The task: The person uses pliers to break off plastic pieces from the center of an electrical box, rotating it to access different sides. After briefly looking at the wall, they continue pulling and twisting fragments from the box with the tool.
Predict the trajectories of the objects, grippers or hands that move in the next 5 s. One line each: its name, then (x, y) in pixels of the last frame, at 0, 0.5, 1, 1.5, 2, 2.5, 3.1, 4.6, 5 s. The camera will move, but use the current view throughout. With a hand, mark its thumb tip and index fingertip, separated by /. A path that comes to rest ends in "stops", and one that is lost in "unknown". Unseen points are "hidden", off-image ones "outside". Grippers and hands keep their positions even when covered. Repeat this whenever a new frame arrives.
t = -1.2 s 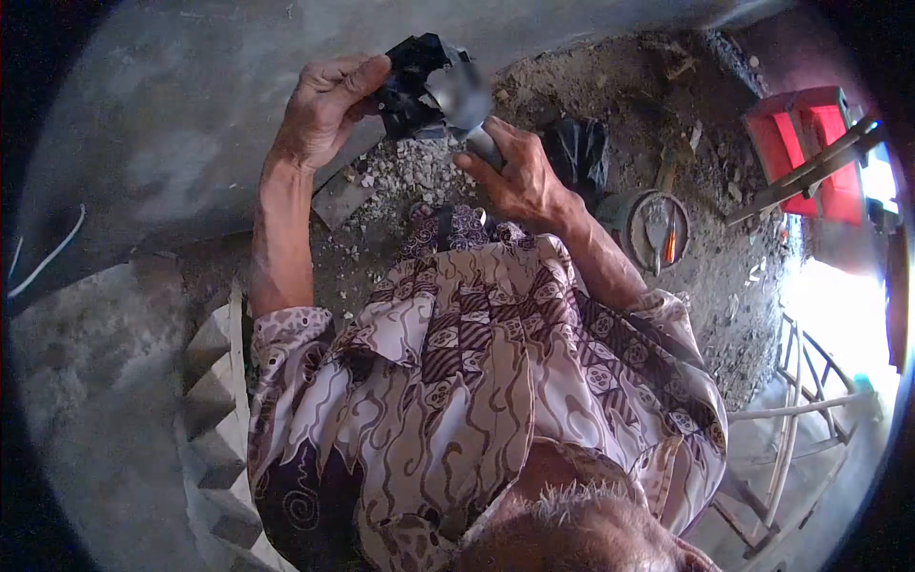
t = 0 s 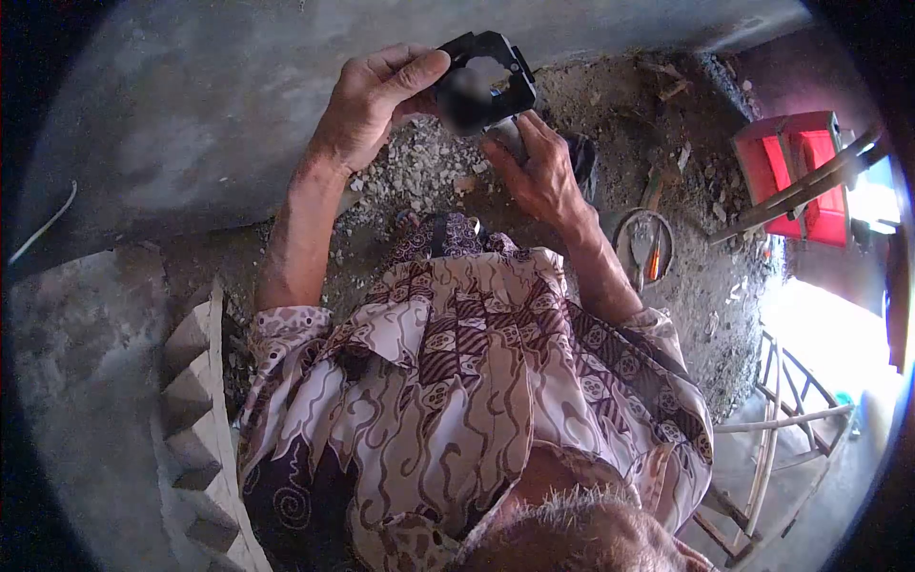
black plastic electrical box: (483, 82) (484, 89) (483, 86) (467, 73) (470, 81) (455, 68) (479, 87) (458, 76) (489, 90)
pliers with gray and blue handles: (505, 136) (503, 141) (500, 141) (490, 132) (487, 133) (484, 136) (489, 138) (517, 140) (513, 142)
left hand: (435, 55)/(454, 63) (440, 56)/(455, 73) (444, 55)/(454, 76) (416, 48)/(439, 64) (430, 56)/(446, 69) (404, 39)/(429, 54) (444, 58)/(460, 69) (404, 49)/(448, 56) (437, 59)/(456, 72)
right hand: (485, 146)/(501, 119) (484, 153)/(495, 131) (482, 151)/(492, 127) (477, 155)/(487, 142) (472, 154)/(479, 141) (470, 161)/(479, 139) (472, 161)/(479, 142) (493, 167)/(493, 171) (493, 166)/(503, 144)

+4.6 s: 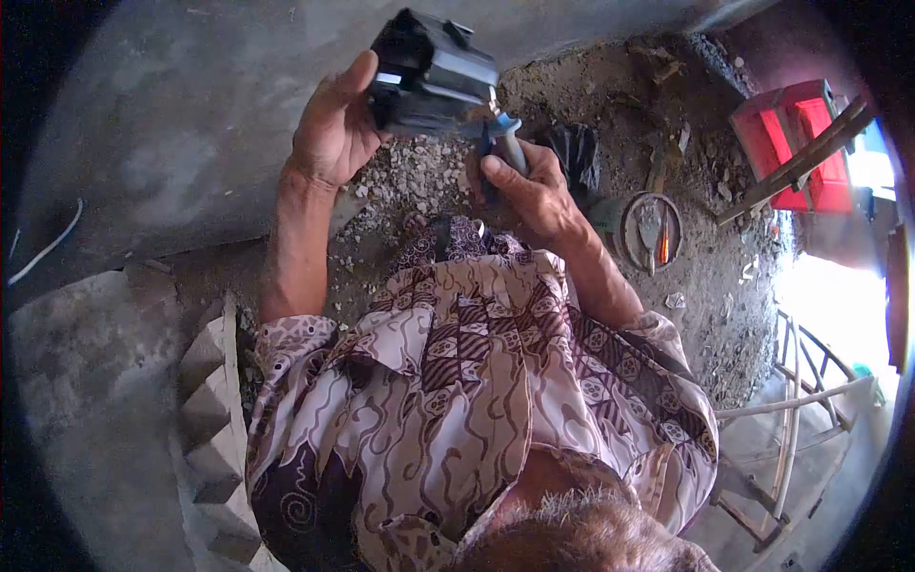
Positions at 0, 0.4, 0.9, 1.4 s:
black plastic electrical box: (429, 74) (462, 85) (466, 92) (463, 83)
left hand: (370, 54)/(418, 56) (405, 60)/(428, 71) (411, 66)/(435, 78) (396, 66)/(438, 71)
right hand: (479, 163)/(481, 168) (476, 163)/(486, 140) (475, 164)/(487, 144) (481, 166)/(487, 155)

